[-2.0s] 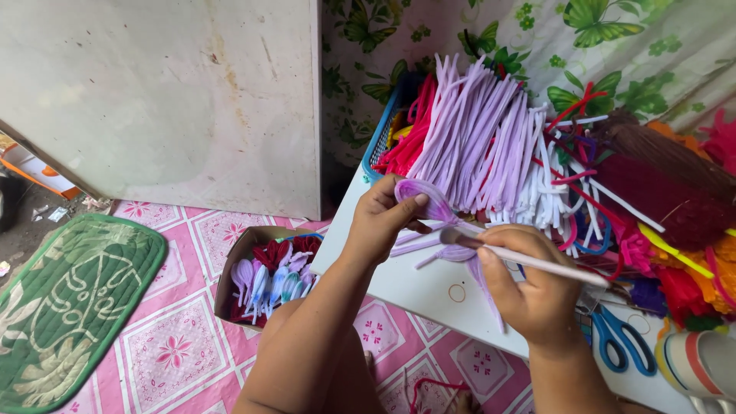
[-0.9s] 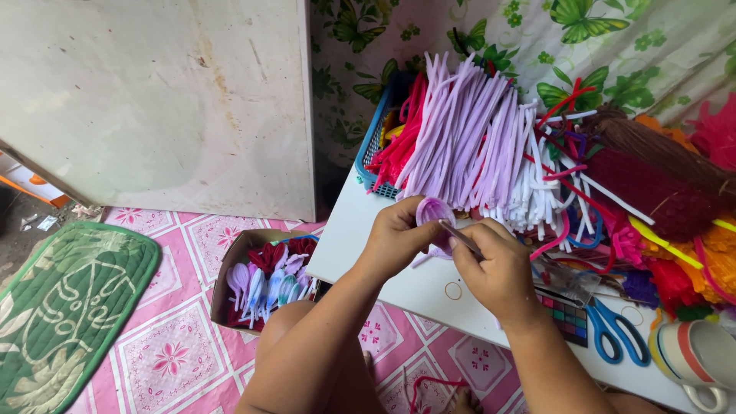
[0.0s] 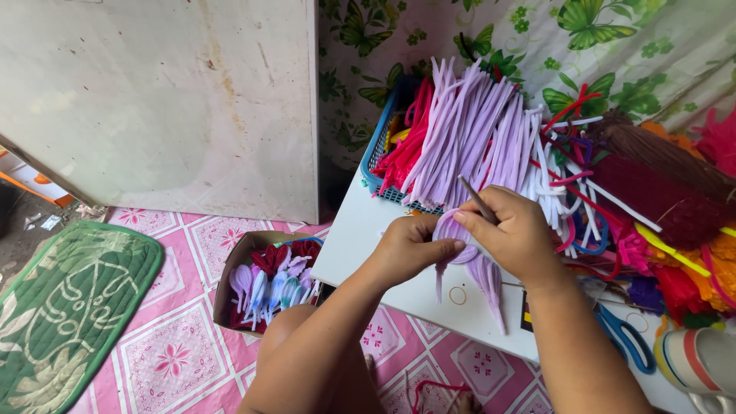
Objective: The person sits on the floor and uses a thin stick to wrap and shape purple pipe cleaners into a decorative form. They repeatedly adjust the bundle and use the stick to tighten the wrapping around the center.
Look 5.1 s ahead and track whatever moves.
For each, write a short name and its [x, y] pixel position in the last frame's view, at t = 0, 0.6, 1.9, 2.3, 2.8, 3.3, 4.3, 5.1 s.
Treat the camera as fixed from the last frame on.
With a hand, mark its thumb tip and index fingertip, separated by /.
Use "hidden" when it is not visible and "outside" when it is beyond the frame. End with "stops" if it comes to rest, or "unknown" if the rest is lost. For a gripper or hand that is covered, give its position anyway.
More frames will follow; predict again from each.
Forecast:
pink-handled makeup brush: [480, 202] [638, 331] [524, 303] [495, 286] [514, 275] [523, 276] [593, 336] [591, 286]
purple pipe cleaner petal: [450, 235] [438, 225] [450, 224] [433, 212] [430, 208] [432, 209] [447, 230] [483, 265]
left hand: [461, 244]/[456, 246] [446, 232]/[442, 235] [459, 226]/[453, 240] [441, 210]/[433, 225] [437, 206]/[433, 216] [439, 209]/[439, 212] [456, 235]/[451, 238] [489, 273]/[498, 267]
right hand: [461, 211]/[461, 209] [606, 317]/[607, 316] [493, 288]/[505, 277] [458, 275]/[473, 265] [479, 262]/[491, 252] [485, 262]/[497, 253] [570, 331]/[574, 331] [548, 273]/[556, 268]

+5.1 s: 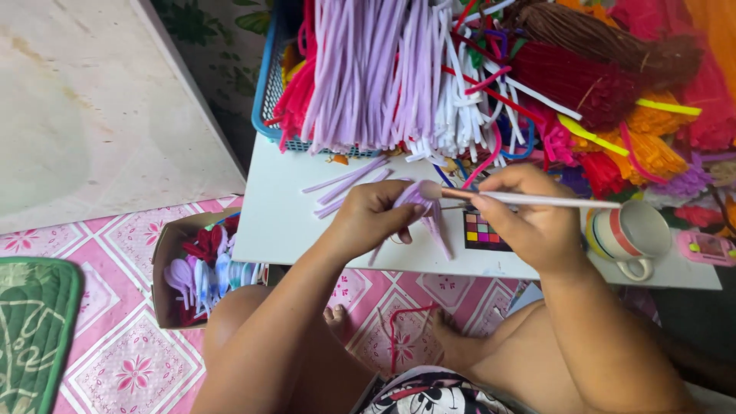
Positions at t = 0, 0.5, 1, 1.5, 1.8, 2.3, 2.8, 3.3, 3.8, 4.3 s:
pink-handled makeup brush: [519, 199] [514, 193] [535, 190] [515, 221] [502, 218] [565, 223] [565, 254] [536, 230] [530, 234] [575, 214]
purple pipe cleaner petal: [412, 202] [409, 202] [411, 203] [411, 200] [408, 203] [400, 210] [321, 191] [323, 202] stops
purple pipe cleaner petal: [422, 204] [422, 204] [422, 204] [422, 204] [422, 204] [422, 204] [422, 204] [433, 203] [427, 193] [450, 200]
left hand: [420, 208]/[429, 199] [414, 209]/[422, 206] [416, 211]/[429, 193] [414, 207]/[425, 195] [418, 210]/[431, 198] [403, 196]/[424, 208] [337, 193]/[326, 179] [438, 216]/[420, 208] [416, 208]/[408, 202] [437, 211]/[436, 206]
right hand: [475, 195]/[482, 188] [467, 182]/[475, 182] [491, 180]/[499, 173] [471, 211]/[480, 202] [457, 206]/[467, 202] [532, 211]/[542, 204] [548, 247]/[549, 241] [515, 235]/[516, 231] [508, 238]/[510, 236] [539, 211]/[539, 207]

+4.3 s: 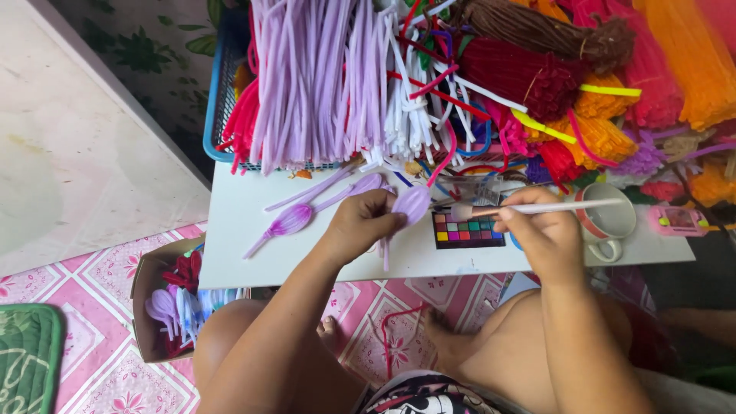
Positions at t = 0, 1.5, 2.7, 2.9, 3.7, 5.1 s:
pink-handled makeup brush: [536, 208] [508, 203] [502, 233] [534, 231] [488, 260] [506, 242]
purple pipe cleaner petal: [409, 208] [408, 211] [389, 200] [391, 199] [391, 190] [378, 191]
left hand: [401, 219]/[400, 214] [398, 223]/[401, 222] [395, 213]/[396, 208] [394, 212]/[396, 208] [398, 202]/[400, 200] [384, 193]/[381, 190]
right hand: [500, 208]/[502, 204] [464, 207]/[469, 198] [485, 238]/[487, 235] [506, 227]/[506, 225] [445, 244]/[456, 235] [484, 239]/[492, 237]

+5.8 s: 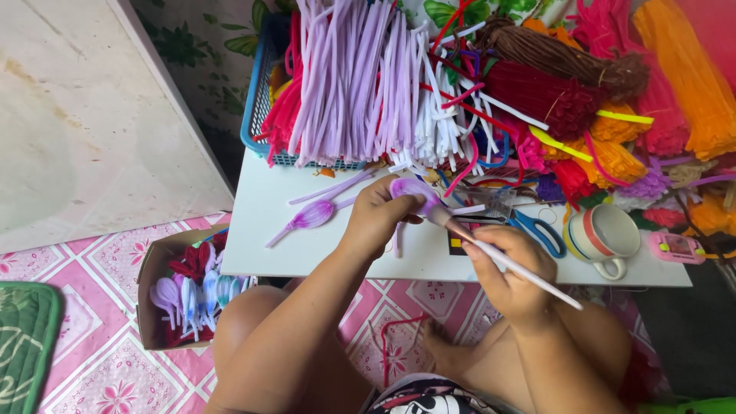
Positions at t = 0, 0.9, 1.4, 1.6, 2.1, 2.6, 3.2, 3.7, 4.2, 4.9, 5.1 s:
pink-handled makeup brush: [504, 260] [521, 261] [531, 263] [519, 266] [531, 251] [501, 259] [546, 231] [521, 228] [556, 222] [512, 258] [529, 249]
purple pipe cleaner petal: [415, 197] [419, 202] [422, 205] [419, 204] [404, 191] [415, 194] [431, 212] stops
left hand: [420, 198]/[418, 198] [426, 207]/[421, 204] [426, 209]/[422, 208] [425, 207]/[420, 206] [408, 196]/[408, 188] [425, 201]/[417, 196] [435, 221]/[437, 208] [436, 224]/[444, 209] [431, 225]/[434, 217] [427, 225]/[431, 216] [431, 227]/[438, 213]
right hand: [471, 244]/[480, 236] [488, 241]/[496, 237] [495, 240]/[504, 239] [479, 244]/[487, 240] [507, 246]/[508, 241] [483, 253]/[488, 249] [510, 225]/[514, 214] [478, 215]/[485, 206] [520, 218]/[523, 211] [489, 253]/[496, 250] [503, 242]/[507, 238]

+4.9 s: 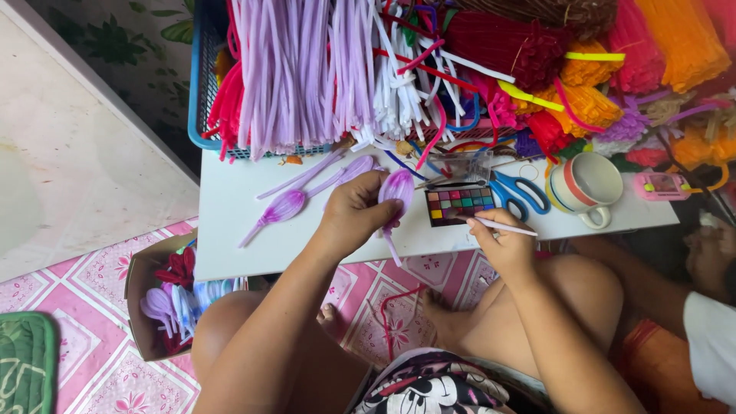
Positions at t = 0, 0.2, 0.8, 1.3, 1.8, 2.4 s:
pink-handled makeup brush: [492, 224] [507, 213] [432, 169] [322, 132] [303, 127] [249, 176]
purple pipe cleaner petal: [394, 197] [399, 195] [323, 174] [204, 184] [209, 182] [210, 177]
left hand: [397, 206]/[399, 195] [400, 207]/[405, 191] [329, 183]/[327, 178] [218, 196]/[212, 187] [222, 190]/[221, 177] [220, 180]/[206, 150]
right hand: [469, 222]/[476, 218] [479, 210]/[483, 205] [389, 169]/[393, 155] [282, 142]/[280, 128] [250, 145]/[250, 127] [204, 182]/[211, 175]

